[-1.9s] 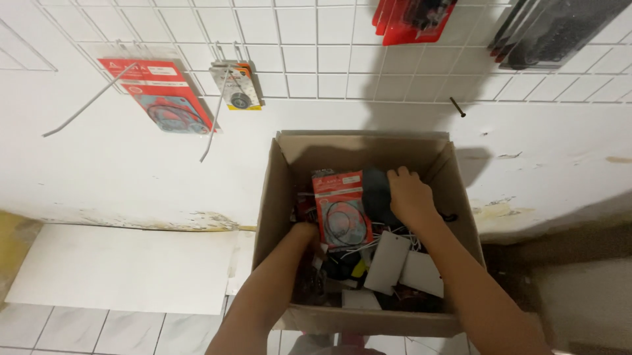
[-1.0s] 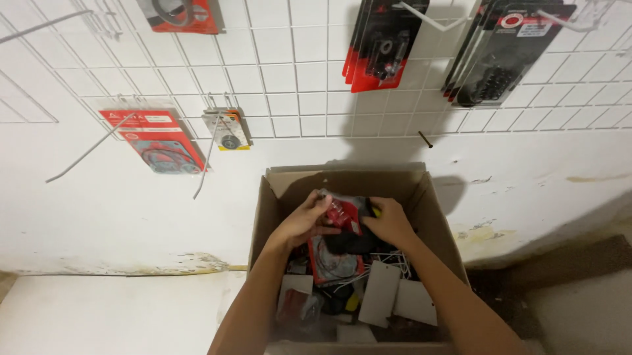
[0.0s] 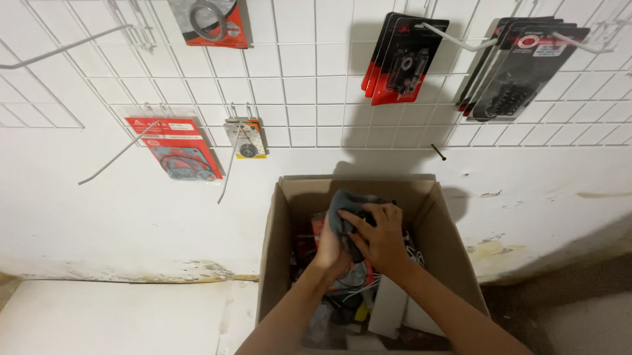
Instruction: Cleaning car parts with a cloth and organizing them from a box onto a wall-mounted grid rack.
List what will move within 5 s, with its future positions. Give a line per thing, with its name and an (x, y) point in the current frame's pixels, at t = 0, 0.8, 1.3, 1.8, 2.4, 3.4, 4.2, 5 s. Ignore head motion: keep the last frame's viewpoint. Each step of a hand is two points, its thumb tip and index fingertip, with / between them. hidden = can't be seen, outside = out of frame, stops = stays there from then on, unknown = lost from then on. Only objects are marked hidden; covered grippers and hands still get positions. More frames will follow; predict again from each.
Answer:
dark grey and yellow cloth: (350, 213) (346, 210) (347, 221) (372, 197) (375, 195) (353, 210) (384, 221) (385, 224)
small red and clear parts packet: (359, 205) (356, 204) (343, 202) (346, 215) (355, 222) (346, 235) (355, 223) (360, 232)
left hand: (331, 194)/(352, 201) (333, 191)/(356, 193) (322, 188)/(347, 186) (326, 185)/(350, 191) (330, 194)/(344, 207) (332, 197)/(338, 203) (353, 207)/(355, 197) (368, 231)/(370, 223)
right hand: (348, 229)/(339, 210) (347, 231)/(345, 209) (346, 242)/(345, 226) (369, 208)/(369, 194) (372, 208)/(377, 201) (350, 231)/(355, 217) (380, 204)/(377, 192) (375, 221)/(371, 208)

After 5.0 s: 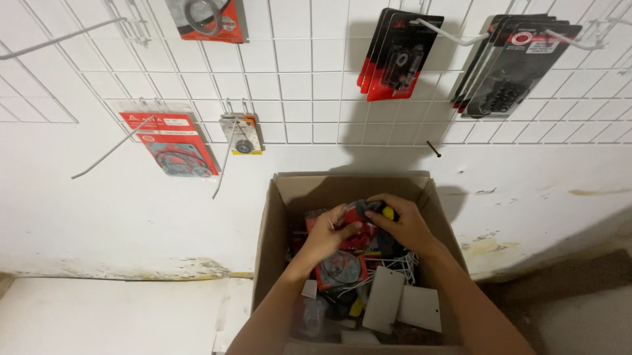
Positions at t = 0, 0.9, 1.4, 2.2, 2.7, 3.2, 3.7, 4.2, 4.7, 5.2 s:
dark grey and yellow cloth: (380, 217) (354, 205) (369, 199) (365, 190) (367, 200) (355, 212) (356, 222) (349, 202) (378, 225) (370, 217)
small red and clear parts packet: (355, 225) (343, 226) (346, 226) (340, 210) (339, 204) (334, 204) (336, 204) (339, 203) (366, 225) (363, 228)
left hand: (364, 224)/(366, 216) (333, 196)/(342, 194) (335, 193)/(340, 192) (319, 184)/(336, 184) (309, 189)/(337, 193) (304, 191)/(330, 196) (304, 186)/(336, 194) (324, 191)/(340, 186) (363, 205)/(350, 197) (344, 227)/(357, 215)
right hand: (370, 214)/(367, 202) (357, 217)/(348, 219) (362, 217)/(360, 218) (375, 199)/(357, 194) (370, 208)/(367, 195) (355, 227)/(356, 213) (352, 236)/(356, 221) (350, 212)/(348, 193) (381, 206)/(381, 204) (365, 243)/(367, 225)

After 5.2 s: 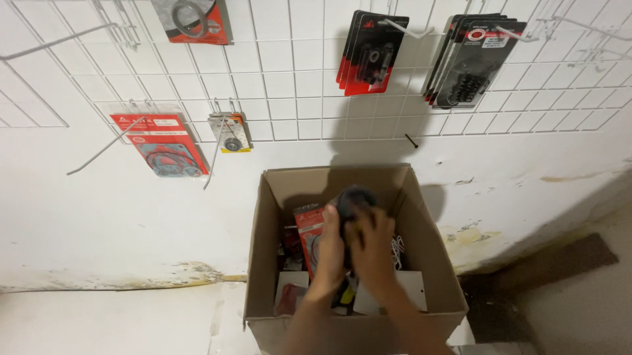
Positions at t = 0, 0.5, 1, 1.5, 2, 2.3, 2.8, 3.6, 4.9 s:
dark grey and yellow cloth: (354, 205) (356, 212) (359, 209) (363, 221) (333, 232) (331, 239) (343, 227) (375, 217) (358, 231)
small red and clear parts packet: (346, 212) (344, 215) (342, 218) (337, 221) (336, 212) (335, 212) (334, 214) (333, 224) (328, 221)
left hand: (328, 213)/(342, 203) (328, 217)/(347, 207) (331, 220)/(335, 209) (313, 212)/(325, 218) (309, 209)/(340, 199) (310, 204)/(340, 194) (316, 204)/(345, 196) (313, 214)/(341, 206) (349, 224)/(339, 217)
right hand: (351, 230)/(352, 213) (347, 241)/(348, 218) (349, 222)/(363, 200) (350, 238)/(360, 203) (347, 265)/(333, 231) (338, 266)/(333, 224) (354, 253)/(349, 210) (408, 209)/(400, 205) (368, 222)/(374, 187)

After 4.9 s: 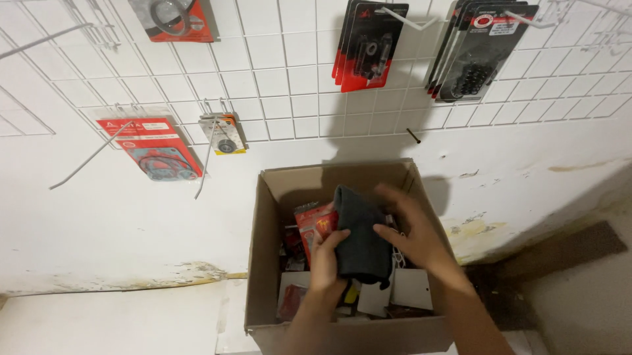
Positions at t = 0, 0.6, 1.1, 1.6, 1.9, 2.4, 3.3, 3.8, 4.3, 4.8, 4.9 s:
dark grey and yellow cloth: (360, 237) (352, 225) (384, 212) (338, 221) (335, 227) (338, 210) (324, 244) (333, 242) (338, 218) (335, 218) (326, 249)
small red and clear parts packet: (329, 227) (336, 234) (342, 240) (341, 250) (335, 254) (336, 248) (336, 226) (334, 222) (337, 250) (331, 246) (325, 229)
left hand: (351, 229)/(340, 222) (322, 210)/(328, 209) (309, 220)/(341, 213) (320, 221)/(345, 210) (309, 222)/(333, 215) (314, 203)/(338, 210) (315, 217)/(343, 209) (313, 220)/(345, 216) (326, 230)/(351, 222) (316, 226)/(340, 219) (299, 216)/(325, 210)
right hand: (370, 228)/(375, 190) (352, 243)/(349, 228) (385, 204)/(407, 165) (356, 231)/(346, 203) (354, 240)/(349, 219) (355, 233)/(348, 222) (336, 273)/(325, 250) (347, 273)/(337, 249) (348, 237)/(348, 217) (343, 241)/(338, 222) (331, 275)/(325, 258)

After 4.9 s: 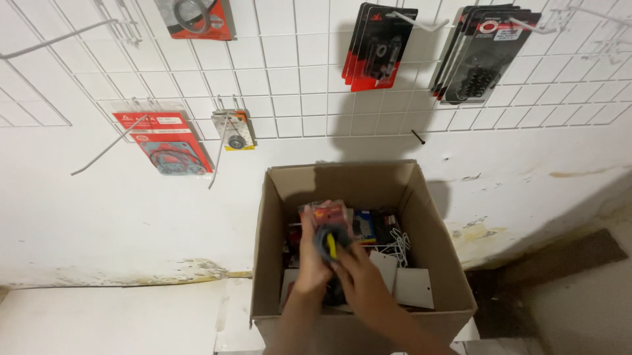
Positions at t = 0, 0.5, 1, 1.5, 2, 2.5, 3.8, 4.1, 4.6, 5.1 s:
dark grey and yellow cloth: (332, 243) (345, 238) (355, 209) (345, 220) (338, 225) (356, 207) (393, 227) (388, 211) (343, 233) (360, 215)
small red and clear parts packet: (331, 223) (333, 224) (342, 233) (338, 239) (344, 220) (345, 231) (355, 232) (350, 234) (341, 210) (350, 244)
left hand: (306, 210)/(331, 205) (312, 211)/(338, 205) (324, 216)/(352, 210) (325, 219)/(346, 208) (324, 221)/(345, 212) (325, 212)/(355, 207) (346, 233)/(345, 219) (321, 229)/(333, 210) (314, 221)/(340, 221) (329, 220)/(350, 214)
right hand: (336, 268)/(330, 251) (354, 261)/(352, 247) (365, 231)/(363, 212) (351, 246)/(345, 229) (348, 251)/(342, 225) (365, 226)/(364, 203) (390, 233)/(389, 220) (390, 224)/(393, 197) (347, 264)/(329, 231) (379, 237)/(359, 201)

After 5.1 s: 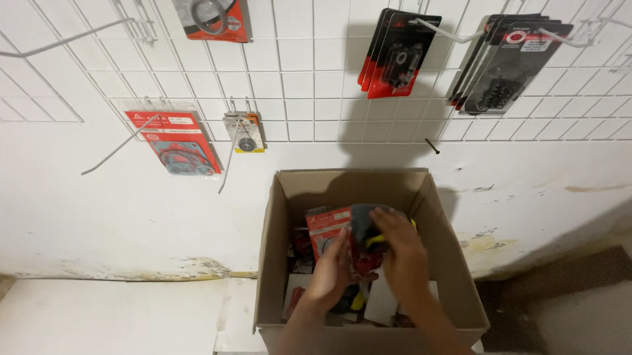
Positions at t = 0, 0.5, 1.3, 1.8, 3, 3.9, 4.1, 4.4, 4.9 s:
dark grey and yellow cloth: (373, 228) (362, 249) (380, 231) (396, 240) (377, 251) (380, 221) (372, 223) (387, 247) (371, 250)
small red and clear parts packet: (361, 256) (353, 224) (352, 241) (349, 237) (353, 225) (369, 251) (371, 255) (357, 233) (341, 229)
left hand: (342, 231)/(362, 225) (335, 219)/(357, 205) (336, 216)/(362, 207) (321, 218)/(344, 203) (331, 218)/(349, 200) (347, 230)/(375, 217) (348, 230)/(377, 219) (321, 217)/(346, 221) (338, 231)/(329, 223)
right hand: (393, 251)/(374, 213) (361, 270)/(346, 254) (386, 244)/(374, 221) (392, 253)/(380, 235) (386, 266)/(371, 243) (402, 247)/(391, 210) (393, 247)/(382, 211) (388, 245)/(380, 230) (378, 271)/(383, 240)

